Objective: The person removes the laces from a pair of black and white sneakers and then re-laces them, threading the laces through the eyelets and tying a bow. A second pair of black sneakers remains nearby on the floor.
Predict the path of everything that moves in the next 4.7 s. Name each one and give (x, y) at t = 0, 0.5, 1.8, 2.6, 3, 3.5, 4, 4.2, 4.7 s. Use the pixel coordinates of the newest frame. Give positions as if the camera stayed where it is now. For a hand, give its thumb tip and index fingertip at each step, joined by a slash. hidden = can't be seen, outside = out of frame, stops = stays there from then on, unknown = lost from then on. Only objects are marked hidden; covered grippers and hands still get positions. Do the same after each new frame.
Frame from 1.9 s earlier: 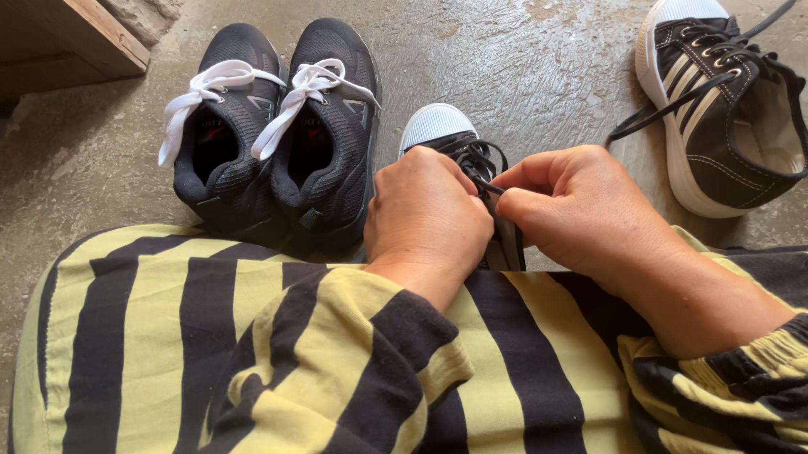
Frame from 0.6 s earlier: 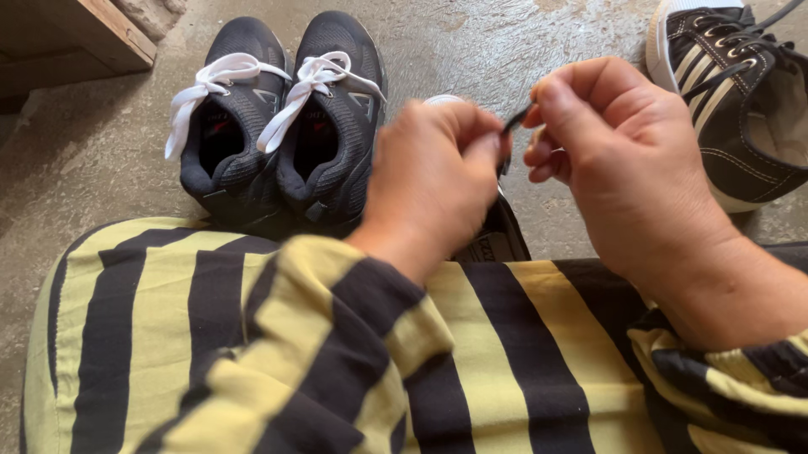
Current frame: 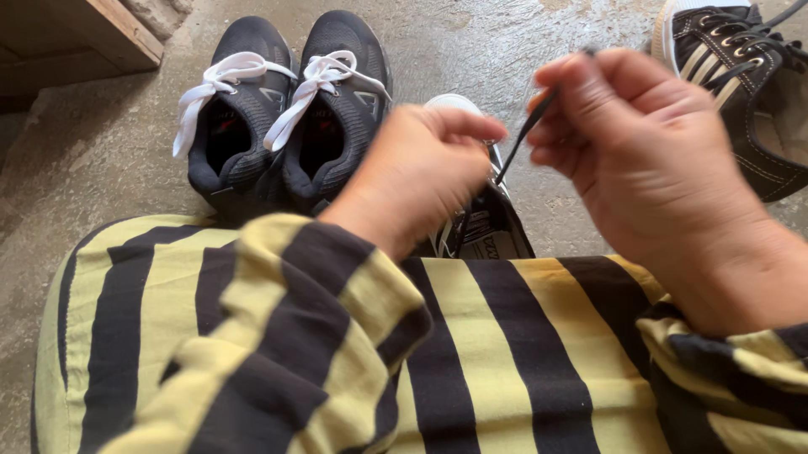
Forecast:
black shoelace: (526, 129) (516, 109) (524, 191) (507, 186) (515, 178) (547, 134) (488, 138) (488, 115) (500, 117)
left hand: (494, 152)/(505, 134) (486, 78)/(498, 64) (384, 171)/(403, 189) (430, 197)/(427, 209) (485, 84)/(505, 130) (537, 112)/(529, 154) (463, 81)/(483, 99) (387, 51)/(405, 49) (533, 162)/(528, 169)
right hand: (572, 74)/(544, 88) (510, 145)/(505, 145) (614, 128)/(586, 159) (602, 124)/(577, 155) (540, 108)/(515, 140) (488, 183)/(479, 202) (500, 165)/(510, 197) (558, 136)/(552, 182) (523, 119)/(508, 144)

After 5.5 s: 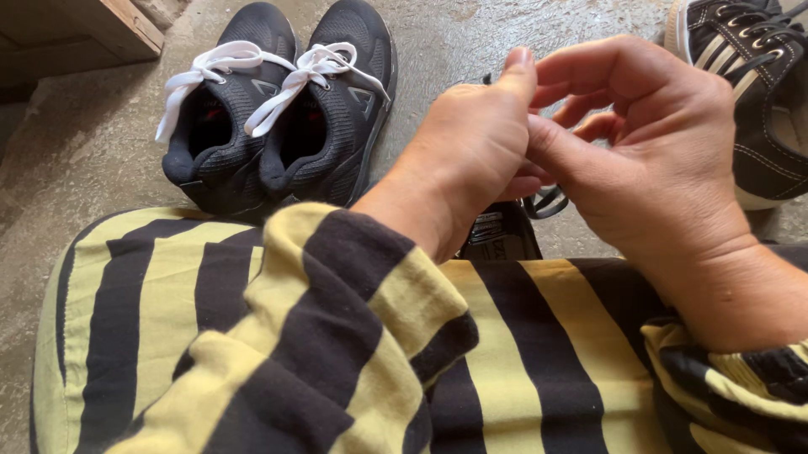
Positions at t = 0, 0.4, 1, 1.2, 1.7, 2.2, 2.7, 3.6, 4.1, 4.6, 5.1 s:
black sneaker with white toe cap and stripes: (496, 221) (496, 221) (496, 221) (479, 188) stops
black shoelace: (540, 202) (476, 154) (479, 193) (472, 194) (467, 191) (466, 198) (435, 199) (480, 192) (453, 197) (467, 177) (474, 178)
left hand: (521, 54)/(549, 123) (485, 100)/(489, 123) (473, 209)/(467, 208) (469, 211)/(463, 208) (463, 210)/(459, 207) (451, 201)/(454, 203) (351, 80)/(355, 88) (390, 131)/(391, 148) (396, 168)/(393, 191) (435, 234)/(429, 232) (461, 148)/(470, 161)
right hand: (524, 110)/(533, 84) (502, 155)/(504, 149) (496, 201)/(497, 189) (486, 206)/(487, 193) (483, 209)/(488, 201) (473, 213)/(487, 169) (487, 229)/(534, 143) (539, 185)/(528, 153) (525, 170)/(523, 145) (489, 203)/(482, 180) (475, 197)/(474, 172)

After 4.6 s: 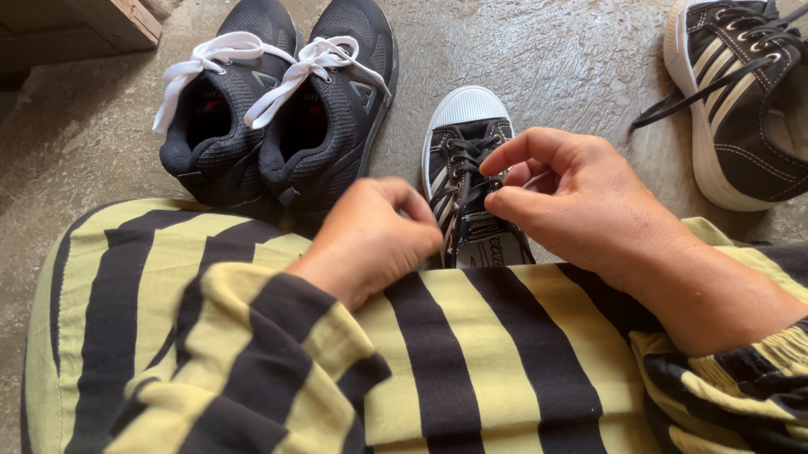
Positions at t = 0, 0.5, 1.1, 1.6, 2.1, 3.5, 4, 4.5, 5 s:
black sneaker with white toe cap and stripes: (473, 185) (473, 185) (473, 185) (473, 185) (473, 185) (469, 164) (483, 177) (495, 177) (486, 183)
black shoelace: (467, 174) (474, 175) (478, 145) (474, 129) (474, 144) (510, 192) (503, 191) (516, 153) (544, 122)
left hand: (435, 231)/(428, 229) (463, 145)/(470, 158) (402, 94)/(410, 108) (451, 96)/(456, 114) (417, 89)/(438, 104) (498, 193)/(494, 167) (494, 207)/(489, 171) (518, 153)/(511, 163) (531, 157)/(525, 143)
right hand: (489, 201)/(482, 177) (475, 194)/(475, 169) (539, 142)/(542, 161) (497, 141)/(494, 132) (518, 137)/(532, 113) (518, 206)/(512, 201) (516, 191)/(518, 205) (562, 123)/(543, 126) (607, 61)/(586, 62)

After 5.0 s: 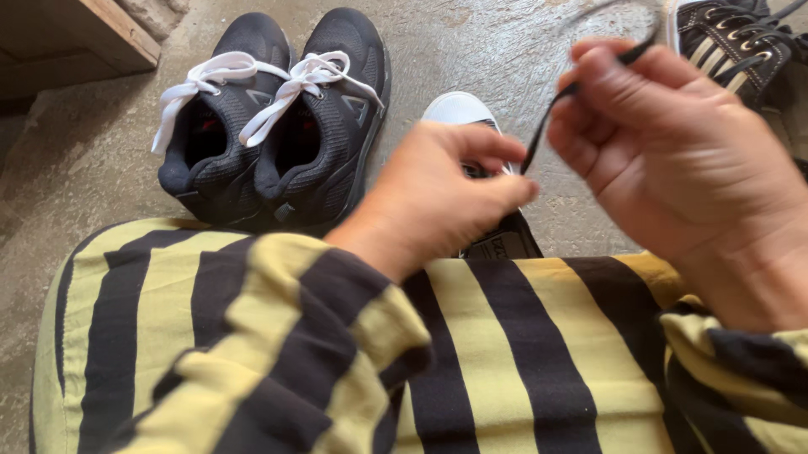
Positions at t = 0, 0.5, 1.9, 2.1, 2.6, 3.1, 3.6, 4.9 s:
black shoelace: (540, 129) (507, 134) (506, 140) (502, 138) (503, 130) (511, 127) (510, 158) (498, 188)
left hand: (528, 164)/(523, 150) (479, 103)/(483, 104) (431, 117)/(431, 130) (466, 98)/(470, 94) (485, 142)/(486, 113) (484, 162)/(498, 138) (508, 171)/(498, 155) (483, 212)/(469, 202)
right hand: (601, 68)/(580, 69) (532, 147)/(532, 151) (549, 115)/(543, 115) (546, 114)/(545, 111) (527, 137)/(523, 129) (541, 137)/(525, 135) (531, 149)/(510, 156) (530, 213)/(517, 190)

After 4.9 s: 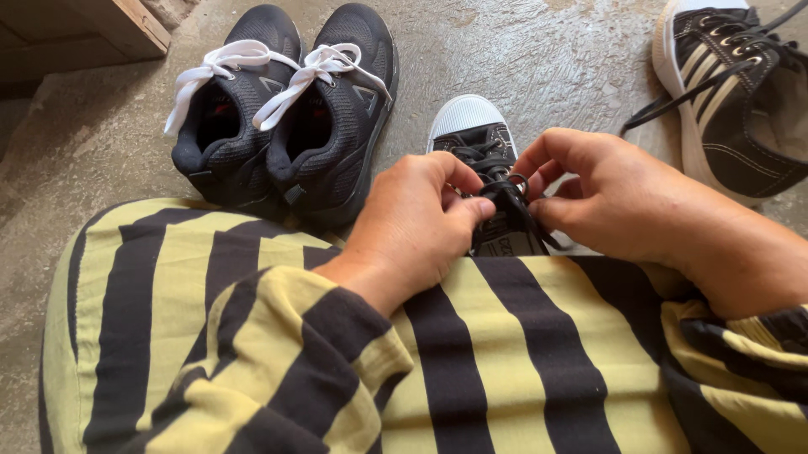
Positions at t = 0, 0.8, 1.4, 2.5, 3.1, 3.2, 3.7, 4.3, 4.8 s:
black shoelace: (500, 183) (515, 159) (528, 156) (520, 163) (519, 165) (513, 169) (517, 167) (504, 171) (501, 171)
left hand: (486, 205)/(472, 196) (443, 128)/(453, 153) (502, 104)/(518, 87) (499, 147)/(505, 130) (504, 167)/(482, 169) (486, 180)/(466, 185) (436, 164)/(436, 183) (409, 142)/(409, 173) (427, 155)/(430, 185)
right hand: (531, 208)/(518, 187) (624, 62)/(595, 97) (577, 89)/(546, 91) (534, 141)/(529, 159) (541, 126)/(536, 146) (538, 134)/(543, 155) (545, 128)/(563, 159) (568, 117)/(561, 127) (553, 140)/(555, 148)

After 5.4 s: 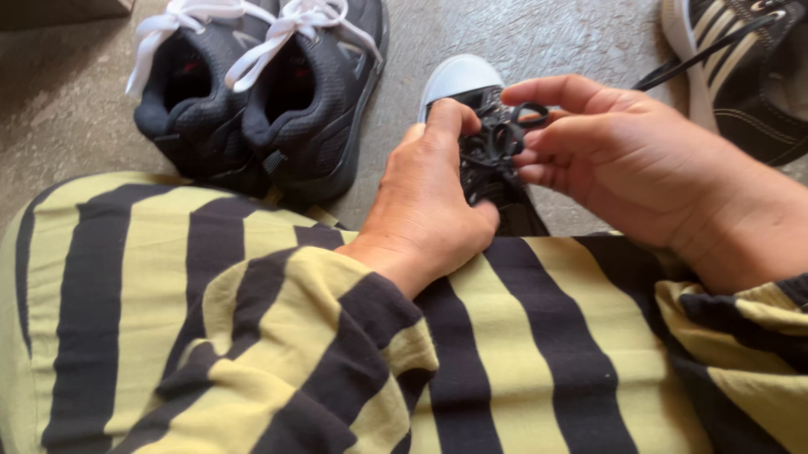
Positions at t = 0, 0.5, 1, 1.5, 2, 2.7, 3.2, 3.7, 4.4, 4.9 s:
black sneaker with white toe cap and stripes: (482, 151) (437, 98) (443, 83) stops
black sneaker with white toe cap and stripes: (739, 69) (739, 69) (739, 69) (745, 24) (698, 63) (560, 112) (526, 123) (521, 118) (520, 130) (521, 128)
black shoelace: (499, 136) (439, 58) (439, 58) (439, 58) (439, 58) (439, 58) (439, 58) (439, 58) (439, 58) hidden
black shoelace: (713, 44) (713, 44) (713, 44) outside (731, 13) (562, 88) (537, 111) (522, 100) (530, 113) (527, 105)
left hand: (491, 198)/(469, 123) (409, 75)/(421, 41) (495, 154)/(505, 83) (704, 106)/(676, 52) (675, 110)/(643, 103) (556, 154)/(516, 122) (520, 126)/(514, 119) (541, 140)/(519, 142) (483, 70)/(496, 95) (490, 115)/(475, 74)
right hand: (535, 135)/(508, 97) (512, 155)/(504, 86) (522, 151)/(523, 104) (699, 66)/(701, 72) (653, 80)/(640, 103) (558, 125)/(549, 128) (542, 146)/(545, 120) (531, 113)/(530, 114) (541, 146)/(547, 116) (562, 141)/(558, 116)

